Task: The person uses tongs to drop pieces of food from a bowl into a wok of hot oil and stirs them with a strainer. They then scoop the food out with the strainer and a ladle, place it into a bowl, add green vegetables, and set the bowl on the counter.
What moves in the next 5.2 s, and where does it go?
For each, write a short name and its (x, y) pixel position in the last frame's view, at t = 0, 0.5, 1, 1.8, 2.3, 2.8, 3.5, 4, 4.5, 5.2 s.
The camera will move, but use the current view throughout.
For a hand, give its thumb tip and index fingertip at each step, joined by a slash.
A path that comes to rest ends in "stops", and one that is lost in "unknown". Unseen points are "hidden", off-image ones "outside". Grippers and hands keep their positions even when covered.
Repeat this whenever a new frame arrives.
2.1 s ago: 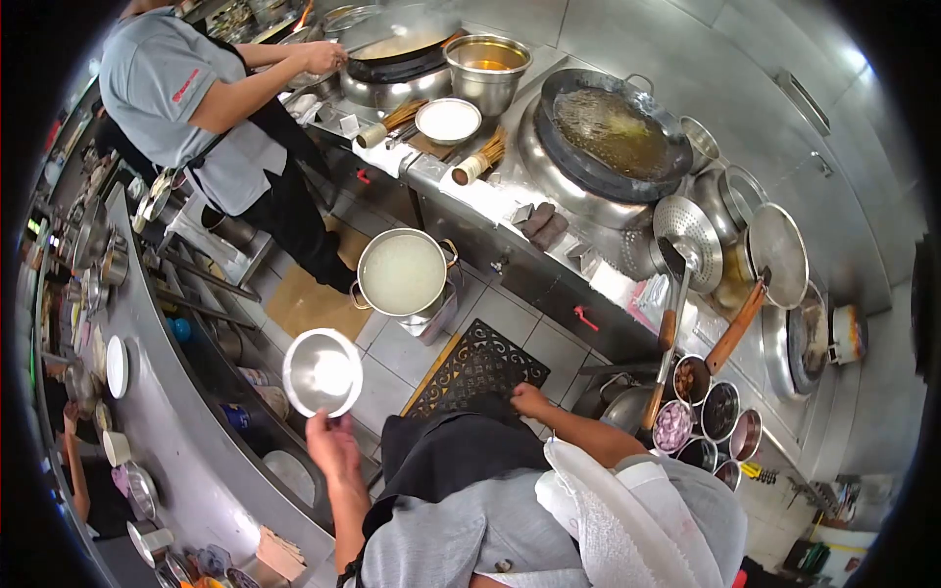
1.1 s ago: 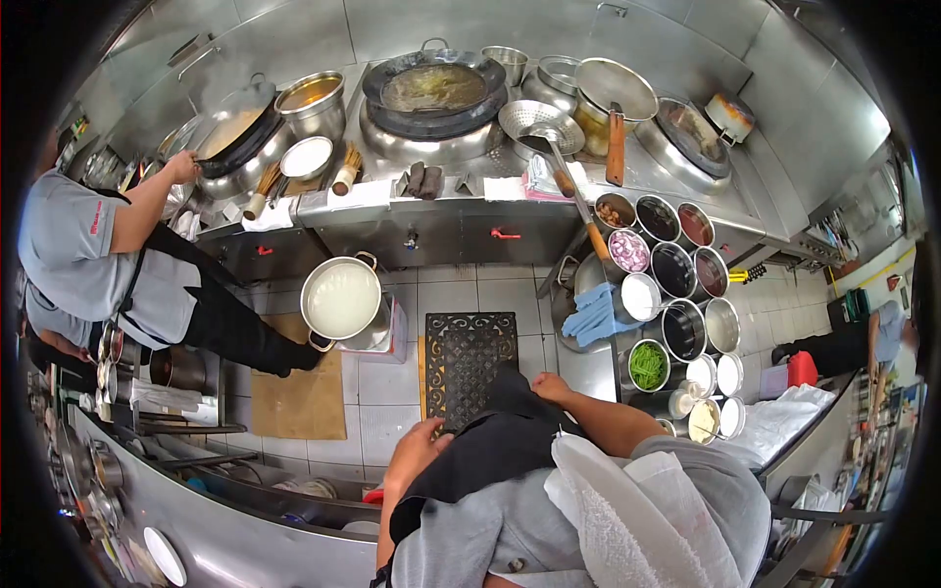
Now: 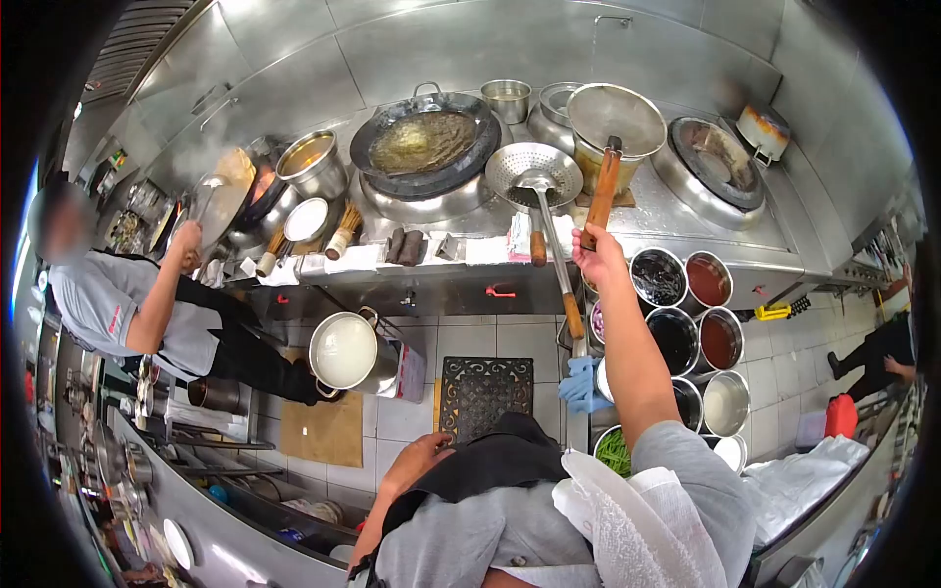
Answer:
mesh strainer with wooden handle: (613, 144) (482, 135) (382, 157) stops
left hand: (453, 452)/(449, 439) (478, 249)/(485, 244) (351, 234)/(353, 226) (357, 243)/(362, 233) stops
right hand: (586, 223)/(588, 223) (469, 267)/(475, 261) (484, 398)/(492, 397) (520, 433)/(523, 434) (522, 440)/(527, 441) (518, 439)/(523, 441) (517, 437)/(521, 440) (516, 436)/(519, 440) (522, 437)/(525, 439) (521, 434)/(526, 437)

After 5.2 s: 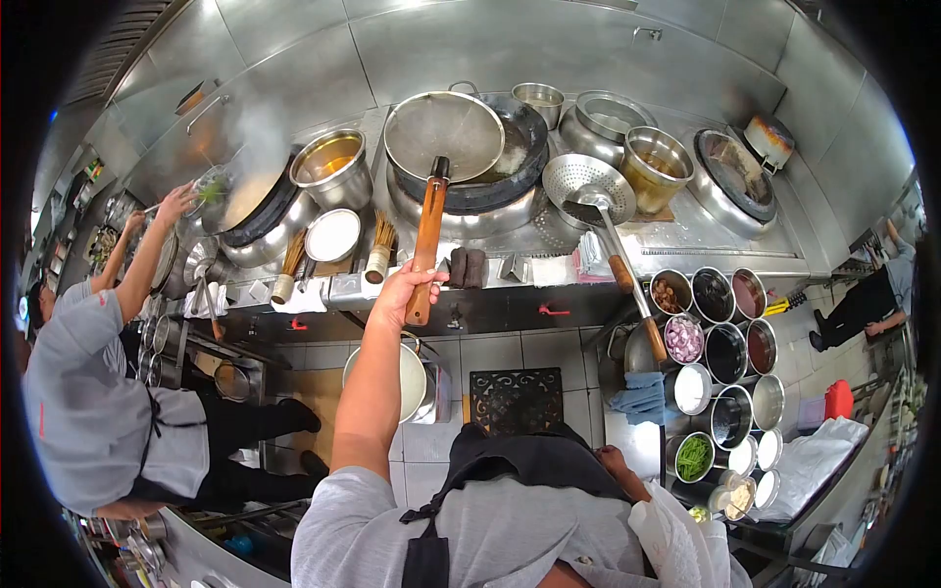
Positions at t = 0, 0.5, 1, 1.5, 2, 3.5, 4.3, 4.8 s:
mesh strainer with wooden handle: (439, 165) (438, 165) (394, 128) (462, 141) (493, 127) (482, 146) (402, 139) (448, 163)
right hand: (591, 452)/(594, 453) (592, 448)/(596, 450) (596, 459)/(600, 460) (599, 472)/(600, 473) (596, 459)/(597, 461) (599, 463)/(602, 465) (583, 464)/(586, 465) (584, 462)/(585, 465)

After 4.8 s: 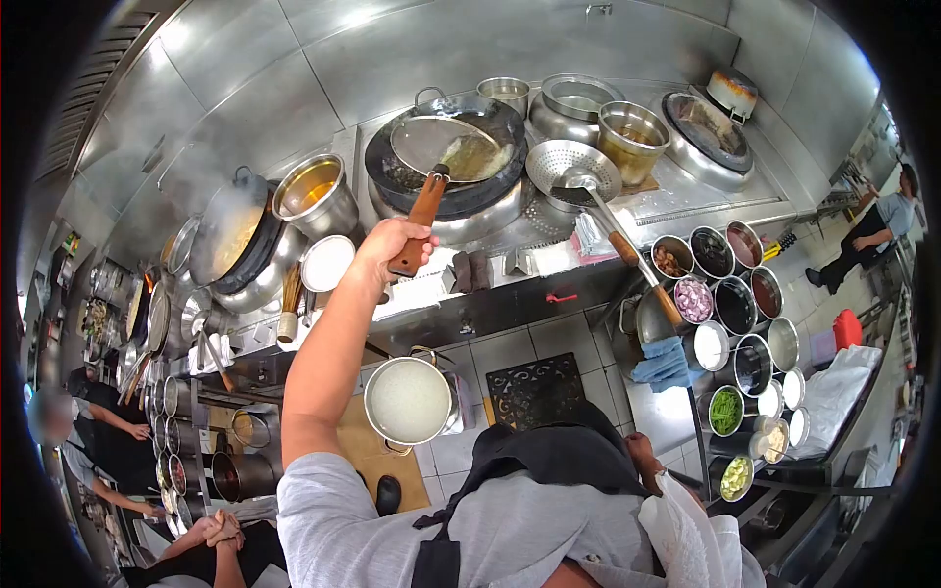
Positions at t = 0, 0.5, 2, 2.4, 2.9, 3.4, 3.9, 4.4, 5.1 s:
mesh strainer with wooden handle: (441, 169) (466, 156) (468, 152) (463, 156) (465, 155) (465, 156) (460, 155) (457, 155) (443, 144)
long steel ladle with wooden grip: (623, 237) (623, 237) (623, 237) (623, 237) (623, 237) (618, 229) (613, 224) (633, 203) (504, 94)
left hand: (427, 229)/(429, 227) (470, 202)/(475, 207) (474, 201)/(473, 200) (478, 206)/(475, 206) (478, 207)/(478, 207) (478, 207)/(478, 208) (477, 207)/(476, 206) (478, 210)/(473, 207) (462, 213)/(453, 206)
right hand: (621, 438)/(622, 441) (627, 430)/(629, 431) (630, 404)/(629, 407) (627, 394)/(626, 398) (626, 404)/(625, 401) (635, 257)/(645, 245) (638, 262)/(645, 240) (660, 255)/(659, 230) (524, 126)/(528, 127)

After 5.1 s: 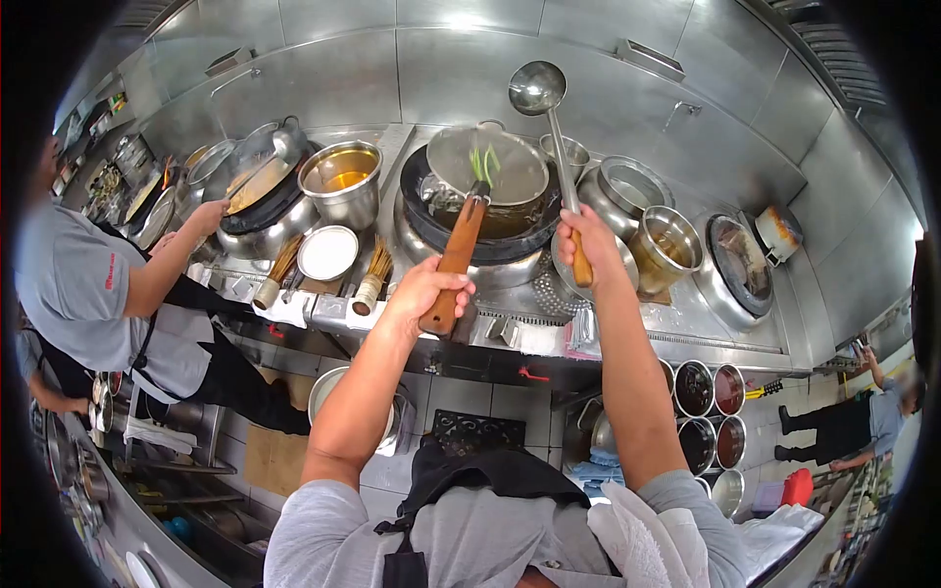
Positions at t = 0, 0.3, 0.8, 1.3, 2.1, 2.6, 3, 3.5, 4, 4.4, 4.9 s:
mesh strainer with wooden handle: (481, 190) (475, 196) (507, 175) (552, 172) (665, 232) (677, 250) stops
long steel ladle with wooden grip: (562, 165) (560, 204) (565, 200) (678, 235) (756, 318) (620, 334) (374, 536) outside outside outside (338, 531)
left hand: (466, 277)/(462, 264) (461, 284)/(456, 271) (500, 278)/(493, 262) (549, 259)/(541, 245) (674, 302)/(671, 297) (641, 409)/(633, 382) (507, 514)/(503, 487) outside/(352, 586) outside outside (375, 570)/(376, 561)
right hand: (565, 212)/(569, 214) (562, 248)/(567, 239) (575, 231)/(572, 233) (685, 273)/(678, 266) (744, 366)/(741, 355) (666, 432)/(640, 406) (507, 569)/(476, 556) outside outside outside outside/(408, 574)

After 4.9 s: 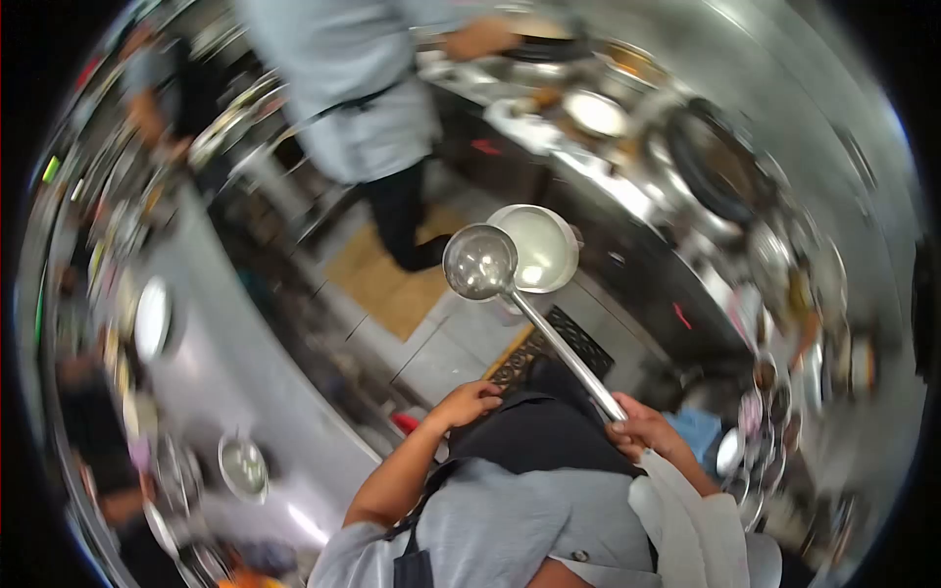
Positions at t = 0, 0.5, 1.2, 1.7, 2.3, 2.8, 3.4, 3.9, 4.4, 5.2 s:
long steel ladle with wooden grip: (545, 329) (776, 312) (762, 312) stops
left hand: (499, 402)/(499, 394) (537, 386)/(531, 379) (564, 392)/(551, 387) (533, 428)/(524, 428) (536, 427)/(523, 424) (453, 442)/(440, 430) (424, 462)/(414, 457) stops
right hand: (615, 427)/(602, 402) (751, 368)/(768, 350) (743, 300)/(745, 288) (671, 336)/(683, 318) (584, 381)/(578, 375) (562, 365)/(568, 363) (474, 382)/(475, 381) (519, 362)/(521, 359) (513, 369)/(517, 366) (515, 378)/(515, 373)

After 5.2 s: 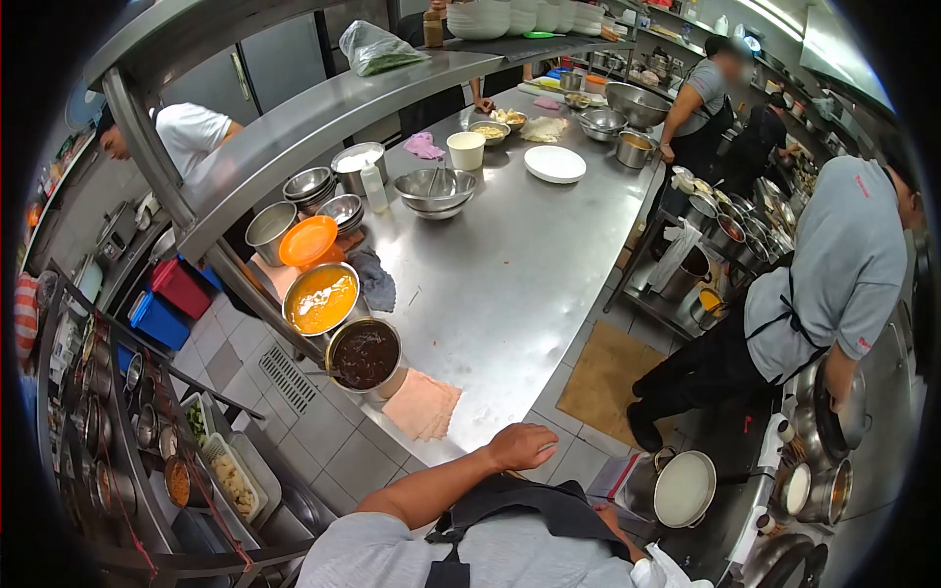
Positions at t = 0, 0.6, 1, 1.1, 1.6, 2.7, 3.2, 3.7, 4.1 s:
left hand: (555, 450)/(555, 442) (555, 451)/(555, 441) (554, 517)/(557, 509) (558, 522)/(558, 514) (549, 555)/(549, 548) (736, 586)/(739, 579) outside outside outside
right hand: (586, 511)/(588, 510) (585, 521)/(588, 522) (588, 558)/(591, 555) (587, 561)/(590, 558) outside unknown

